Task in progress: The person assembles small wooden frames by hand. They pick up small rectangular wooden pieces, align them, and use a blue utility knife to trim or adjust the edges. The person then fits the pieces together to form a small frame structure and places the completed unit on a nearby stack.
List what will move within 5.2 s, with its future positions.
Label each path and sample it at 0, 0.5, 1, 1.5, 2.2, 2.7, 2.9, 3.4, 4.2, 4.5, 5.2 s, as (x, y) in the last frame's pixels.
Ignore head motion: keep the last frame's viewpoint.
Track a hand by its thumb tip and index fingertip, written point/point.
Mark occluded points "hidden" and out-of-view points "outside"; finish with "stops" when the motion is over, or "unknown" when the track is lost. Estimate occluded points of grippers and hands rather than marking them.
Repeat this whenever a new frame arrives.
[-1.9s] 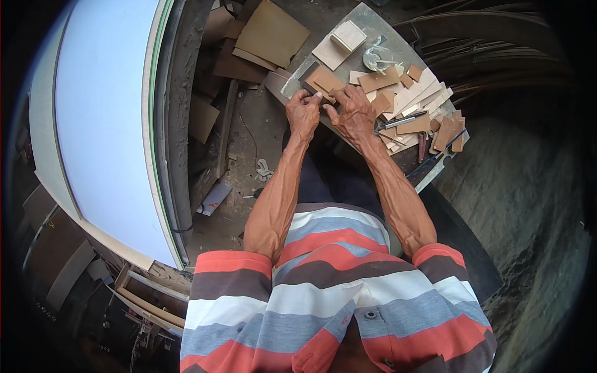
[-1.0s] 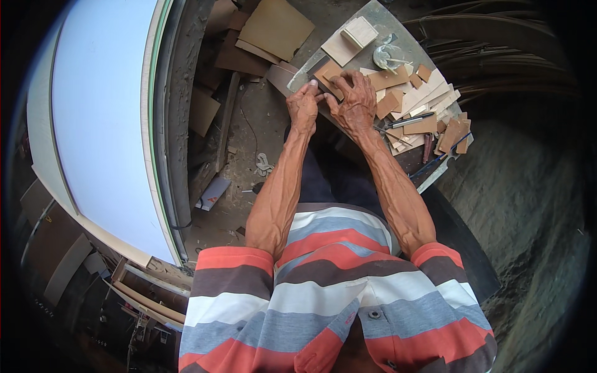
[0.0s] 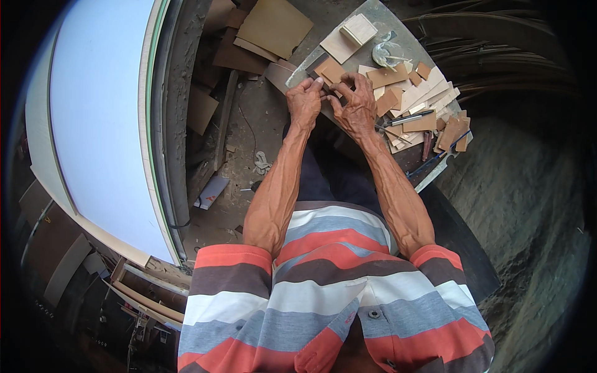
small brown wooden assembly with dark base: (328, 71) (328, 70) (327, 70) (329, 73) (333, 72) (336, 78) (338, 78) (334, 77) (339, 83) stops
right hand: (334, 98)/(336, 90) (334, 97)/(336, 87) (333, 97)/(336, 86) (335, 97)/(339, 82) (347, 95)/(346, 101) (348, 99)/(346, 103) (347, 98)/(345, 103) (340, 106)/(377, 77) (342, 111)/(371, 78) stops

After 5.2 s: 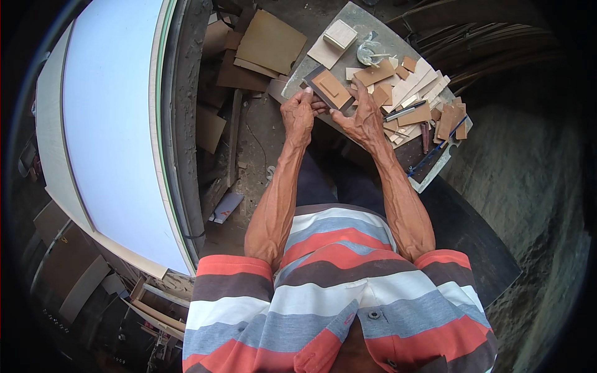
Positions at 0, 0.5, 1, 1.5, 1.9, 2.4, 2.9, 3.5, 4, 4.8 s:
left hand: (313, 89)/(320, 93) (323, 98)/(324, 99) (334, 99)/(334, 106) (334, 101)/(333, 107) (329, 104)/(326, 99) (325, 103)/(322, 87) (324, 102)/(320, 88) (320, 102)/(297, 88) (308, 97)/(287, 87) (310, 99)/(289, 91)
right hand: (336, 113)/(356, 80) (332, 112)/(355, 76) (334, 106)/(349, 81) (332, 104)/(349, 84) (336, 109)/(352, 84) (331, 113)/(346, 84) (330, 113)/(346, 84) (332, 108)/(347, 79) (412, 121)/(412, 113) (399, 124)/(404, 115)

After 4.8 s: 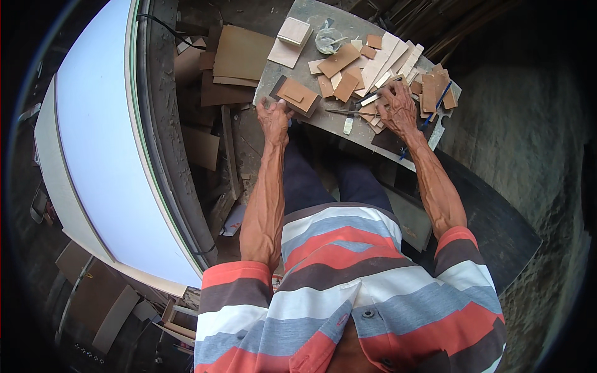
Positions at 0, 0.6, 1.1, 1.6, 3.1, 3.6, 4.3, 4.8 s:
thin dark wooden strip: (371, 99) (371, 102) (332, 93) (307, 84) (312, 93) (307, 88) stops
left hand: (283, 101)/(264, 98) (282, 110)/(265, 107) (293, 111)/(278, 100) (294, 115)/(288, 91) (299, 117)/(302, 86) (296, 116)/(279, 86) (291, 73)/(291, 71) (293, 72)/(288, 72)
right hand: (380, 106)/(383, 95) (379, 106)/(381, 100) (347, 96)/(343, 93) (320, 89)/(319, 86) (323, 100)/(328, 95) (323, 99)/(328, 95) (323, 95)/(327, 91) (331, 95)/(331, 90)

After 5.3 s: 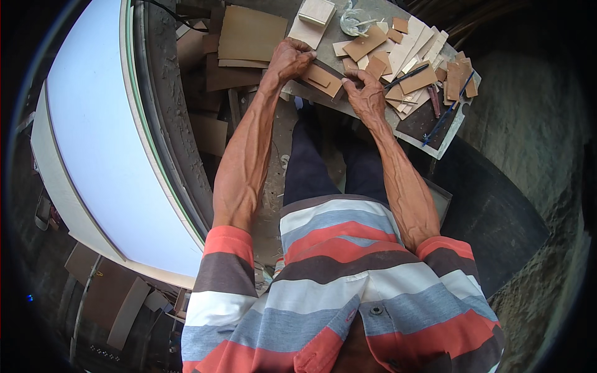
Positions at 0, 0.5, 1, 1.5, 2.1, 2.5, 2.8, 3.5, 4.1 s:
thin dark wooden strip: (328, 70) (326, 68) (325, 68) (325, 68) (328, 70) (327, 70) (326, 70) (325, 69) (376, 104)
left hand: (315, 54)/(308, 55) (312, 50)/(307, 51) (307, 56)/(306, 55) (309, 57)/(310, 56) (312, 60)/(309, 57) (311, 59)/(308, 57) (309, 59)/(308, 56) (306, 59)/(306, 53) (343, 95)/(341, 96)
right hand: (346, 81)/(348, 75) (343, 81)/(346, 76) (342, 82)/(346, 76) (343, 82)/(345, 77) (344, 86)/(345, 78) (343, 84)/(346, 79) (343, 83)/(345, 79) (344, 82)/(345, 78) (421, 118)/(421, 115)

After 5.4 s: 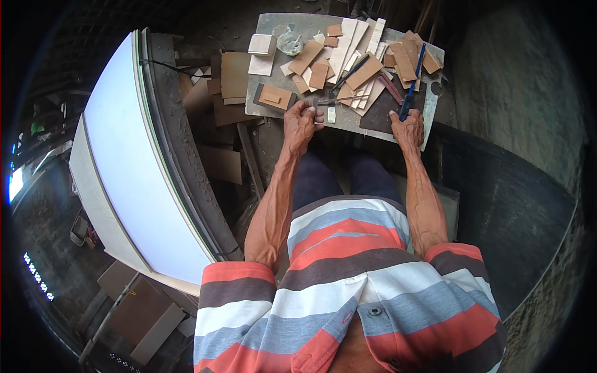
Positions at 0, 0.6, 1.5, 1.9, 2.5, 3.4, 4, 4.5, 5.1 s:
thin dark wooden strip: (320, 104) (284, 91) (268, 92) (268, 92) (267, 90) (270, 90) stops
blue-bladed knife with dark handle: (412, 86) (408, 100) (329, 80) (323, 65) (318, 67) (301, 111) (302, 113) (298, 111) (289, 120)
left hand: (312, 107)/(316, 104) (289, 96)/(289, 94) (266, 117)/(261, 95) (272, 122)/(272, 94) (276, 122)/(283, 95) (276, 119)/(291, 95) stops
right hand: (394, 114)/(411, 112) (387, 119)/(392, 121) (309, 99)/(313, 102) (304, 95)/(310, 98) (303, 94)/(308, 101) (287, 145)/(295, 140) (288, 143)/(297, 143) (288, 147)/(300, 133) (280, 149)/(290, 134)

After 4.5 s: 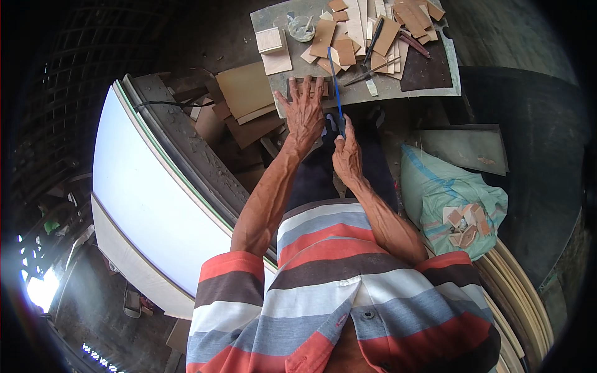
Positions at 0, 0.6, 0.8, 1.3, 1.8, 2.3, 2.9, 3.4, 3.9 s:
thin dark wooden strip: (310, 79) (313, 79) (312, 79) (323, 77) (324, 74) (345, 58) (407, 25) (452, 35) (451, 15)
blue-bladed knife with dark handle: (337, 95) (330, 109) (329, 108) (331, 108) (337, 106) (361, 92) (425, 71) (456, 78) (462, 69)
left hand: (314, 108)/(322, 79) (316, 109)/(322, 80) (313, 102)/(316, 75) (315, 87)/(319, 77) (314, 81)/(315, 73) (339, 61)/(334, 67) (395, 38)/(387, 44) (422, 33)/(410, 45) (429, 24)/(418, 31)
right hand: (341, 136)/(346, 118) (331, 141)/(334, 123) (332, 141)/(335, 124) (336, 141)/(338, 124) (344, 139)/(344, 123) (374, 129)/(376, 104) (432, 121)/(439, 82) (464, 115)/(468, 78) (469, 107)/(474, 63)

